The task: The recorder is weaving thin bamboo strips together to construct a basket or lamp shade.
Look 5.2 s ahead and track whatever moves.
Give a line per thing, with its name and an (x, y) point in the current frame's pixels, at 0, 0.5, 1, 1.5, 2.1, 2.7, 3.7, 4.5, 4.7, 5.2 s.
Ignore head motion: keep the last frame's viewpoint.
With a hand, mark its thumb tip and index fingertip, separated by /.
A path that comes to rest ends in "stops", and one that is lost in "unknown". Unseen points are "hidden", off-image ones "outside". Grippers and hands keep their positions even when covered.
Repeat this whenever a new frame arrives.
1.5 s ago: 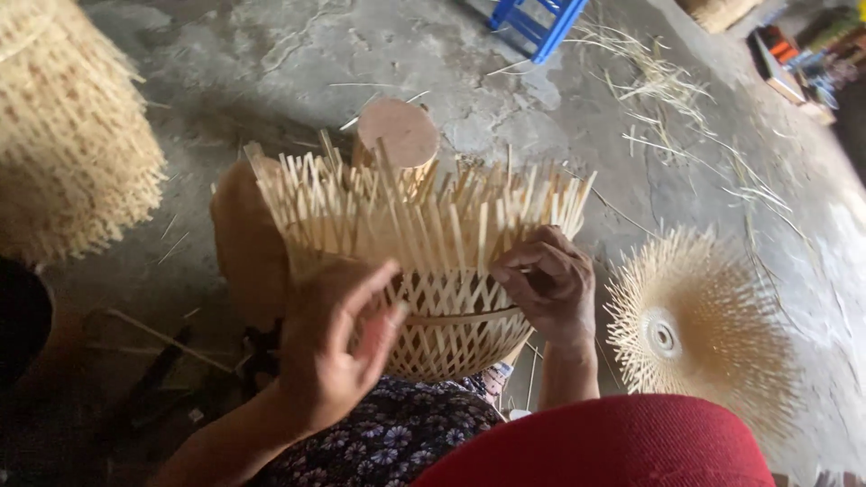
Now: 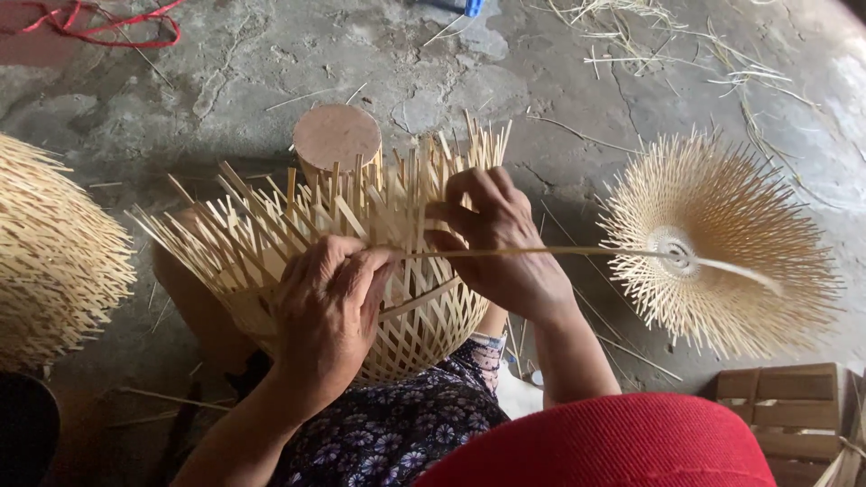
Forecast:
partly woven bamboo basket: (368, 264) (359, 269) (357, 268) (357, 271) (358, 275) (352, 275) (364, 272) (360, 277) (353, 278) (353, 277)
long thin bamboo strip: (582, 250) (544, 283) (569, 291) (552, 292) (556, 259) (513, 277) hidden hidden hidden hidden
left hand: (384, 275)/(384, 257) (388, 274)/(389, 253) (383, 275)/(387, 255) (390, 273)/(387, 256) (404, 281)/(391, 261) (406, 271)/(385, 262) (397, 249)/(368, 250) (410, 249)/(376, 247) (391, 243)/(360, 249) (373, 250)/(337, 261)
right hand: (433, 224)/(435, 216) (426, 242)/(430, 229) (415, 248)/(417, 222) (415, 235)/(416, 208) (425, 262)/(437, 244) (409, 251)/(425, 243) (435, 235)/(450, 229) (424, 251)/(435, 241) (422, 257)/(437, 249) (425, 252)/(441, 245)

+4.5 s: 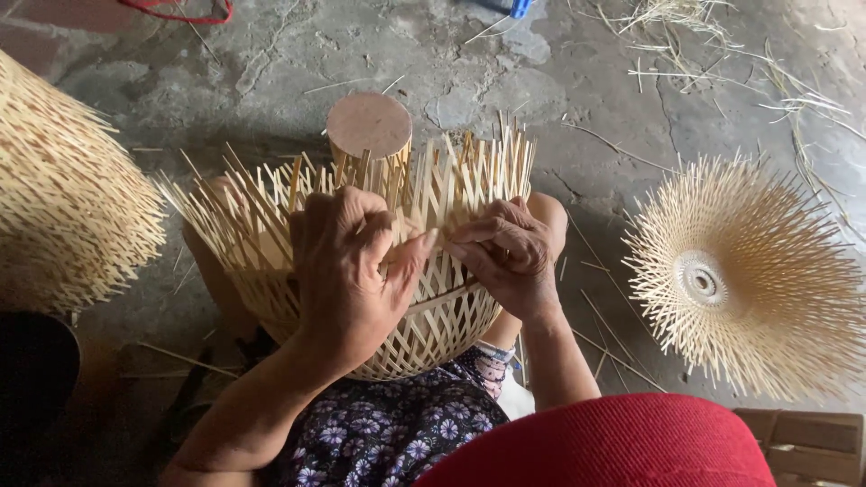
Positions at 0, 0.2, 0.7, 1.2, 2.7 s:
left hand: (435, 242)/(402, 236) (416, 235)/(386, 237) (399, 240)/(363, 246) (380, 241)/(340, 231) (281, 221)/(264, 218)

